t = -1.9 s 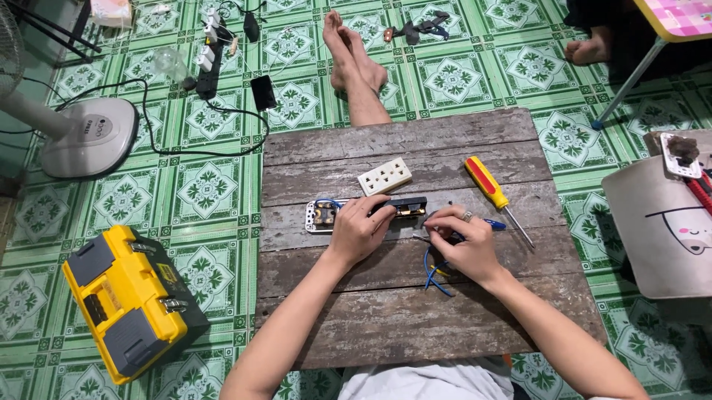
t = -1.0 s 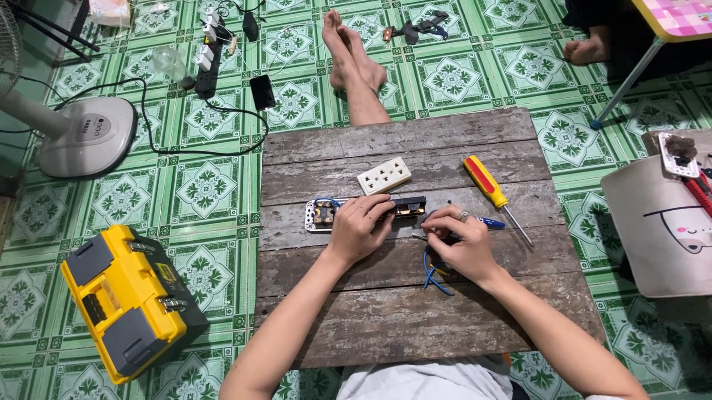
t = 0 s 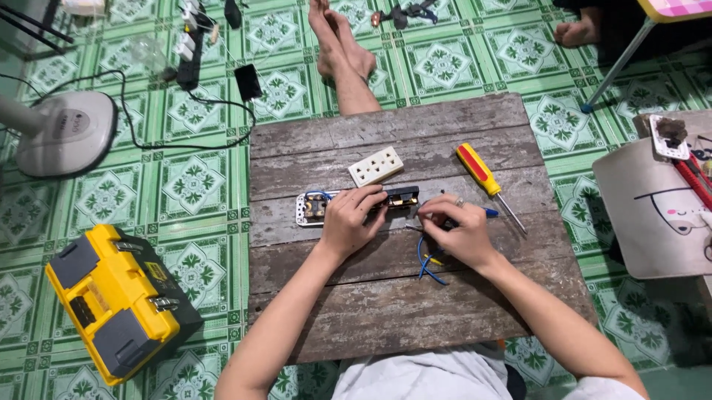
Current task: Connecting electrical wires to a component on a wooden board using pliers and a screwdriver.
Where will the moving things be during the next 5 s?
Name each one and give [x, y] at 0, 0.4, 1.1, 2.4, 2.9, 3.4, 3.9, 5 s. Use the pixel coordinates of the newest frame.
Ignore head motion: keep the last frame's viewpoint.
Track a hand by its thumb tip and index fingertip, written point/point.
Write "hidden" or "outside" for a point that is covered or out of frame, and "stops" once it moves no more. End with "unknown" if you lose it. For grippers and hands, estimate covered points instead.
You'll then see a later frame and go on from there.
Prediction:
right hand: [424, 218]/[420, 214] [429, 208]/[425, 200] [393, 205]/[386, 201] [394, 202]/[381, 193] [386, 204]/[378, 198] [385, 210]/[377, 206] [393, 204]/[379, 197] [396, 198]/[381, 187]

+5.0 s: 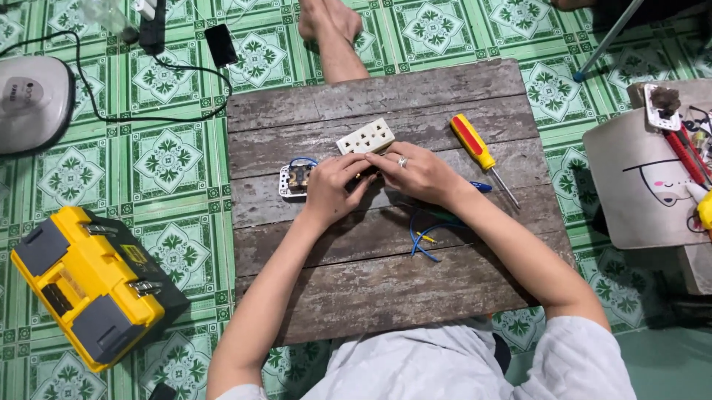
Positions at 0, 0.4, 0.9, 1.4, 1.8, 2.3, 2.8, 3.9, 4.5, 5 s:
black socket base with brass contacts: [368, 173] [366, 174] [368, 171] [366, 175] [366, 173] [371, 168] [371, 171] [369, 169] [382, 172] [382, 169]
right hand: [383, 165]/[368, 154] [379, 170]/[366, 162] [379, 181]/[364, 174] [378, 167]/[363, 154] [386, 163]/[368, 151] [381, 173]/[368, 167] [382, 171]/[372, 171] [385, 164]/[371, 147] [413, 173]/[407, 153] [401, 190]/[392, 176]

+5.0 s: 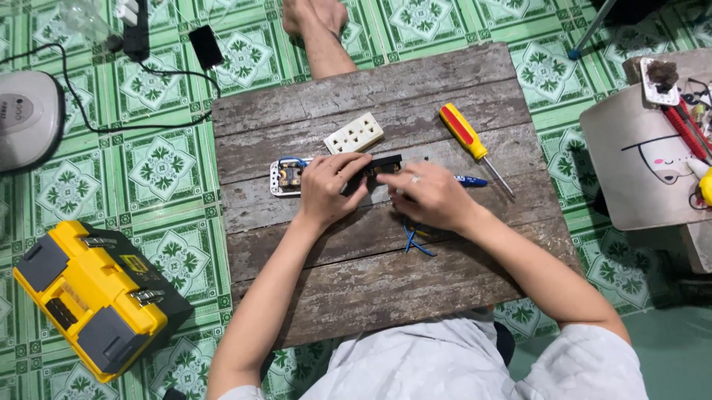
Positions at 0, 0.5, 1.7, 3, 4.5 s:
black socket base with brass contacts: [375, 169] [369, 164] [368, 157] [366, 155] [373, 167]
white switch plate with blue wires: [290, 177] [290, 177] [290, 177] [290, 177] [372, 190]
left hand: [366, 174]/[368, 158] [366, 166]/[363, 156] [360, 160]/[365, 149] [362, 164]/[365, 145] [371, 183]/[373, 164]
right hand: [395, 189]/[384, 176] [375, 210]/[361, 202] [377, 215]/[356, 205] [368, 225]/[352, 209] [388, 180]/[388, 172]

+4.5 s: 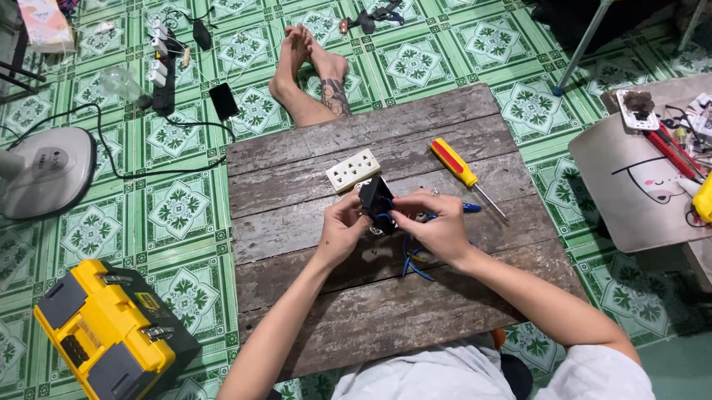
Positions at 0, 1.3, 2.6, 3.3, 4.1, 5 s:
black socket base with brass contacts: [377, 200] [386, 208] [406, 222] [403, 227] stops
white switch plate with blue wires: [376, 221] [367, 196] [353, 198] [345, 201] stops
left hand: [376, 214]/[377, 197] [382, 216]/[382, 206] [407, 230]/[404, 222] [403, 231]/[400, 215] [402, 232]/[405, 218] [402, 232]/[404, 219]
right hand: [391, 211]/[391, 203] [396, 213]/[396, 208] [416, 228]/[408, 210] [413, 228]/[410, 224] [411, 230]/[408, 227] [412, 230]/[405, 228]

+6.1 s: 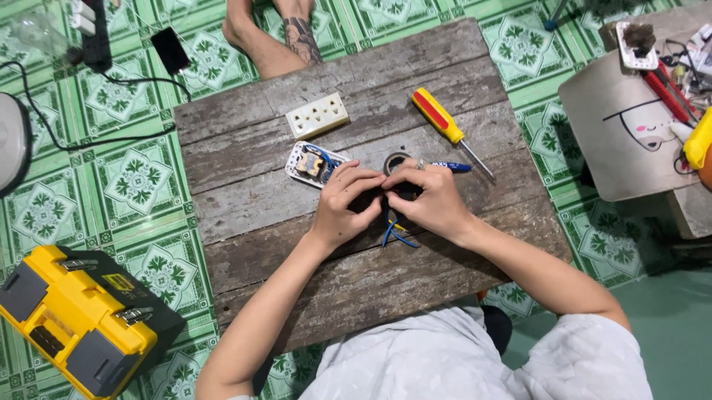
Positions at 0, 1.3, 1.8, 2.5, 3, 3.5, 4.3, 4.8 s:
black socket base with brass contacts: [380, 193] [349, 211] [348, 216] [349, 218] [322, 203] stops
white switch plate with blue wires: [314, 164] [316, 152] [328, 152] [358, 151] [339, 142] [329, 133] stops
yellow and red screwdriver: [449, 129] [449, 129] [449, 129] [449, 129] [449, 129] [447, 130] [480, 141] [425, 189]
left hand: [381, 192]/[386, 178] [352, 207]/[342, 168] [347, 215]/[349, 183] [349, 218]/[343, 184] [321, 203]/[314, 173] [317, 199]/[308, 168] [321, 194]/[310, 167] [323, 193]/[313, 166]
right hand: [393, 191]/[384, 188] [357, 210]/[365, 203] [356, 216]/[366, 220] [372, 215]/[352, 195] [414, 191]/[412, 186] [453, 143]/[452, 135] [468, 164]/[461, 130] [484, 158]/[454, 148]

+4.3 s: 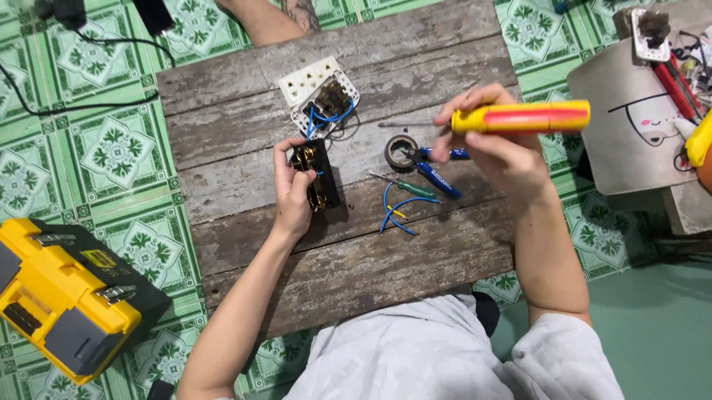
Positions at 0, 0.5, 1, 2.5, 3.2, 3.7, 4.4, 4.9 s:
black socket base with brass contacts: [315, 176] [316, 175] [319, 174] [323, 176] [323, 178] [323, 179] [330, 183] [331, 183]
yellow and red screwdriver: [492, 119] [429, 170] hidden [418, 238] [418, 239] [428, 229] [438, 197] [441, 190]
left hand: [312, 172]/[301, 142] [315, 171]/[304, 140] [315, 171]/[305, 141] [322, 173]/[311, 143] [322, 175]/[313, 144] [324, 177]/[315, 146] [332, 182]/[323, 152] [334, 183]/[326, 154]
right hand: [474, 144]/[469, 106] [492, 137]/[460, 125] [383, 213]/[381, 214] [364, 213]/[352, 204] [362, 211]/[352, 203] [372, 198]/[355, 191] [374, 183]/[360, 179] [375, 181]/[360, 180]

